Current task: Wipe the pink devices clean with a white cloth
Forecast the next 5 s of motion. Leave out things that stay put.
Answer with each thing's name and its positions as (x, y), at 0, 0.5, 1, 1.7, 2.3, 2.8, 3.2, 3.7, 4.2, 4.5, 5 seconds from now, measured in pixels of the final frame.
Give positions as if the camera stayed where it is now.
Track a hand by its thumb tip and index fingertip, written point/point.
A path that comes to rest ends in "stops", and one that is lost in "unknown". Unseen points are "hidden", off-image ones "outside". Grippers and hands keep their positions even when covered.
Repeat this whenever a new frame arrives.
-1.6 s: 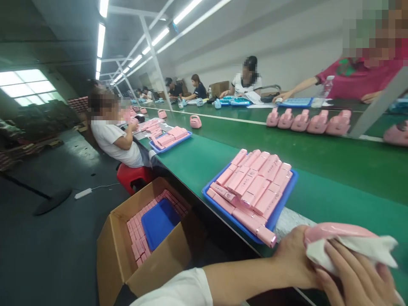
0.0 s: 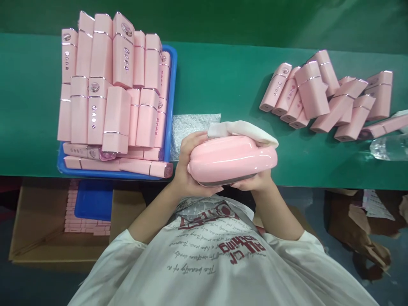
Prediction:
pink speaker with handle: (232, 161) (224, 148) (231, 172) (221, 148) (241, 136) (235, 128) (253, 64) outside outside outside outside
white cloth: (245, 131) (237, 134) (223, 140) (273, 133) (257, 154) (286, 133) (289, 128) (302, 121) (302, 110) (304, 54) (264, 32)
pink rectangular microphone: (312, 89) (312, 89) (312, 89) (312, 89) (312, 89) (312, 89) (318, 87) (314, 84) (305, 76) (295, 34) (255, 15)
pink rectangular microphone: (116, 120) (116, 120) (116, 120) (116, 120) (116, 120) (116, 120) (116, 120) (116, 120) (115, 132) (114, 137) (113, 147)
left hand: (223, 191)/(206, 138) (220, 169)/(204, 134) (230, 181)/(217, 142) (182, 144)/(204, 126) (211, 130)/(225, 124) (209, 122)/(211, 113) (252, 96)/(221, 61) (231, 12)/outside unknown
right hand: (230, 186)/(243, 138) (226, 169)/(237, 130) (237, 157)/(210, 153) (261, 180)/(290, 145) (265, 140)/(250, 110) (275, 122)/(276, 116) (292, 116)/(294, 107) (310, 104)/(314, 93) (309, 91)/(310, 83) (305, 35)/(302, 47) (257, 26)/(273, 12)

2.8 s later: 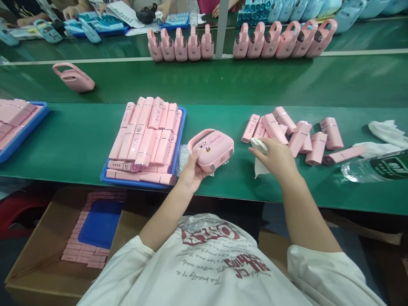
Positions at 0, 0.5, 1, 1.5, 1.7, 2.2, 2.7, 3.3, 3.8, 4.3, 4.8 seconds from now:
pink speaker with handle: (213, 150) (225, 118) (214, 74) (207, 79) (201, 83) stops
white cloth: (259, 157) (264, 154) (274, 149) (271, 142) (259, 111) (236, 101) (211, 138) (224, 133) (228, 136) (224, 155) (221, 155)
pink rectangular microphone: (274, 129) (275, 128) (274, 126) (265, 122) (250, 103) (228, 95) (239, 90) stops
pink rectangular microphone: (145, 147) (145, 147) (145, 147) (140, 155) (137, 158) (133, 165) (165, 160) (213, 167) (214, 164) (210, 160) (208, 156)
left hand: (200, 147)/(204, 143) (230, 133)/(211, 116) (218, 92)/(204, 76) unknown
right hand: (249, 149)/(252, 146) (263, 146)/(265, 140) (275, 138)/(278, 132) (270, 131)/(272, 125) (255, 104)/(259, 107) (233, 98)/(238, 94) (212, 131)/(214, 131) (223, 128)/(224, 132) (227, 129)/(226, 132) (210, 150)/(211, 157) (213, 151)/(218, 155)

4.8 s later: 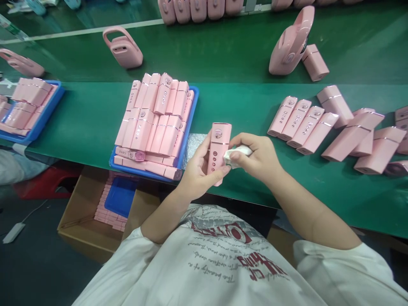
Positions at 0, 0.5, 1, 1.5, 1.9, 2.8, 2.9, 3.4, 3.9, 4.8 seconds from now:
white cloth: (236, 156) (241, 155) (246, 154) (244, 153) (252, 150) (249, 152) (249, 152) (254, 153) (248, 155) (238, 181)
pink rectangular microphone: (218, 153) (212, 156) (216, 154) (219, 154) (219, 153) (217, 153) (219, 153) (218, 150) (215, 152) (177, 156)
left hand: (229, 167)/(216, 130) (214, 160)/(223, 148) (216, 156)/(219, 133) (230, 163)/(212, 131) (228, 164)/(215, 130) (227, 162)/(215, 130) (229, 163)/(215, 130) (228, 159)/(217, 129) (217, 160)/(218, 129) (161, 155)/(180, 160)
right hand: (225, 151)/(232, 153) (230, 146)/(237, 154) (230, 147)/(223, 143) (233, 142)/(231, 145) (237, 142)/(235, 145) (233, 144)/(227, 144) (233, 143)/(229, 144) (240, 145)/(237, 149) (230, 144)/(230, 142) (216, 178)/(226, 186)

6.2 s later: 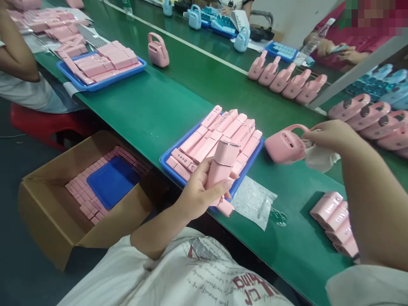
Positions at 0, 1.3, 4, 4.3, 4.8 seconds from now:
white cloth: (321, 156) (320, 214) hidden hidden (334, 219)
pink rectangular microphone: (221, 168) (319, 259) (254, 230) (302, 238) (298, 221)
pink speaker with handle: (286, 145) (285, 155) stops
left hand: (232, 182)/(229, 168) (334, 262)/(318, 252) (254, 242)/(249, 230) (321, 271)/(284, 224) (307, 219)/(290, 226)
right hand: (304, 136)/(310, 139) (326, 199)/(318, 190) unknown

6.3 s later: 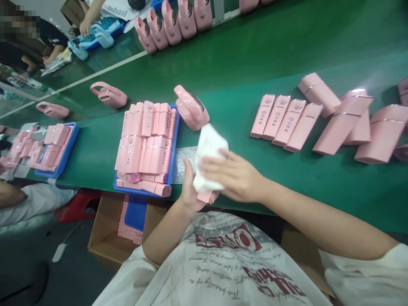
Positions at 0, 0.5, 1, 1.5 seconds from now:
white cloth: (210, 158) (228, 135) (192, 118) (195, 115)
pink rectangular microphone: (207, 189) (183, 173) (215, 167) (249, 170)
left hand: (189, 154)/(223, 170) (186, 180)/(188, 160) (202, 172)/(213, 164) (249, 166)/(255, 168)
right hand: (218, 183)/(204, 172) (223, 127)/(219, 120) (179, 116)/(189, 116) (176, 108)/(191, 108)

